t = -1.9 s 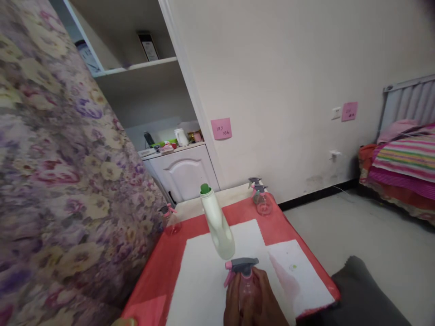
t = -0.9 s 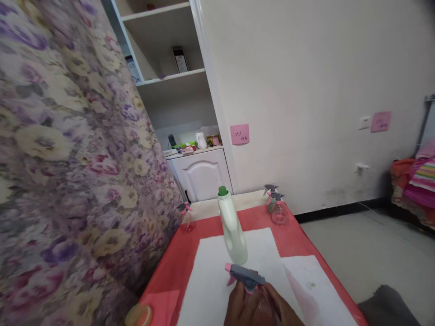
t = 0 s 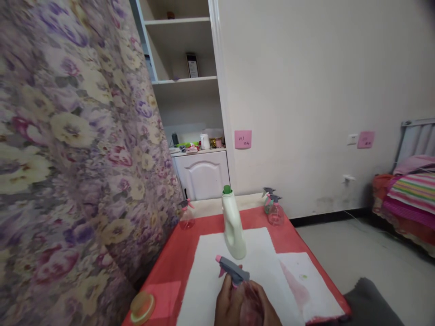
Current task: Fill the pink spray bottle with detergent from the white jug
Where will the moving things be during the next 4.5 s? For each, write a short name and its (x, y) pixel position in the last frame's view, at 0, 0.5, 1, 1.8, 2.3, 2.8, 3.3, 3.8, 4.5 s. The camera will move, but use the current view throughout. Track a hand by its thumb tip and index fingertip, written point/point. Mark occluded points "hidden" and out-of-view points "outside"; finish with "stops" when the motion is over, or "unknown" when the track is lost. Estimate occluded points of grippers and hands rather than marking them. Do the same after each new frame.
pink spray bottle body: (251, 306) (249, 321) (247, 323) (243, 320) (244, 320) (243, 319) (240, 316) stops
grey and pink spray head with tube: (232, 270) (230, 277) (227, 278) (224, 278) (223, 276) (223, 275) (222, 272) (220, 271) (206, 270)
left hand: (241, 282)/(241, 270) (242, 290)/(241, 280) (238, 292)/(240, 286) (236, 290)/(236, 282) (232, 290)/(231, 276) (231, 285)/(232, 278) (229, 284)/(232, 276) (229, 280)/(228, 273) (219, 277)/(217, 267)
right hand: (245, 313)/(243, 284) outside/(238, 293) outside/(235, 298) outside/(237, 294) outside/(240, 294) outside/(240, 294) outside/(233, 296) outside/(241, 290) outside/(245, 290)

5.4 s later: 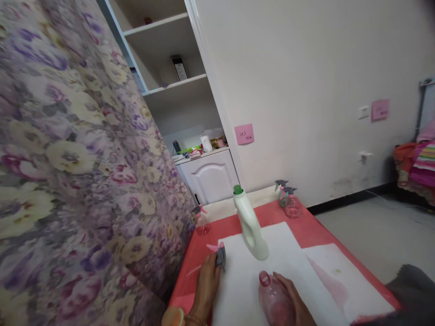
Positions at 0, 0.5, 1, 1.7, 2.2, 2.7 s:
pink spray bottle body: (275, 301) (271, 294) (267, 289) (239, 274) (241, 274) (242, 274)
grey and pink spray head with tube: (220, 256) (218, 263) stops
left hand: (219, 268)/(222, 257) (212, 271)/(217, 263) (213, 274)/(217, 262) (236, 276)/(231, 261) (240, 288)/(231, 259) (242, 292)/(233, 258)

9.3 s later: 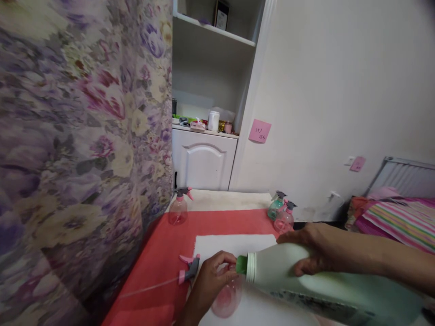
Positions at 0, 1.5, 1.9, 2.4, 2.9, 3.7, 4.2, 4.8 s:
right hand: (298, 278)/(286, 255) (299, 279)/(286, 257) (298, 278)/(283, 256) (299, 278)/(284, 257) (298, 278)/(284, 256) (298, 278)/(281, 252) (297, 277)/(279, 250) (296, 277)/(278, 248)

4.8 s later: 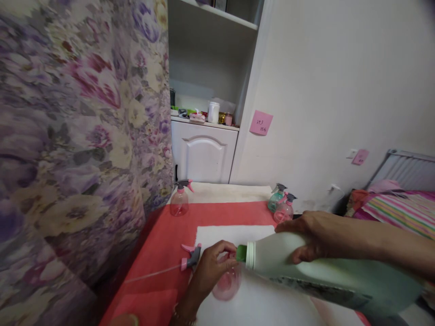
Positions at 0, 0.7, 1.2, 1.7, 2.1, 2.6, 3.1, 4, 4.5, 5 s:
pink spray bottle body: (226, 281) (226, 281) (227, 280) (227, 280) (227, 281) (227, 281) (227, 280) (227, 279) (229, 272) (228, 275)
white detergent jug: (321, 270) (321, 269) (321, 269) (320, 270) (321, 270) (321, 269) (321, 269) (303, 268) (246, 216) (243, 218)
left hand: (236, 262)/(238, 256) (236, 262)/(238, 256) (236, 262)/(238, 257) (237, 261)/(239, 256) (237, 261)/(239, 256) (236, 261)/(239, 256) (238, 262)/(239, 256) (234, 261)/(236, 254) (233, 260)/(234, 253) (231, 275)/(228, 248)
right hand: (294, 264)/(276, 237) (294, 265)/(278, 240) (294, 265)/(281, 244) (294, 265)/(281, 244) (295, 266)/(280, 244) (296, 265)/(280, 242) (295, 266)/(281, 246) (301, 253)/(289, 232) (254, 216)/(263, 201) (265, 246)/(273, 229)

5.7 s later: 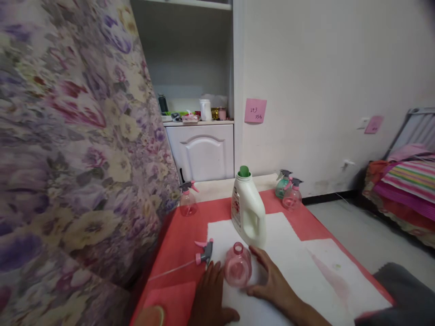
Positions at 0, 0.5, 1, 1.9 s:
pink spray bottle body: (238, 266) (244, 264) (290, 270) (291, 271)
left hand: (232, 322)/(220, 269) outside/(225, 271) outside/(223, 270) unknown
right hand: (249, 293)/(251, 248) (244, 283)/(245, 243) (292, 286)/(290, 250) (291, 287)/(290, 251)

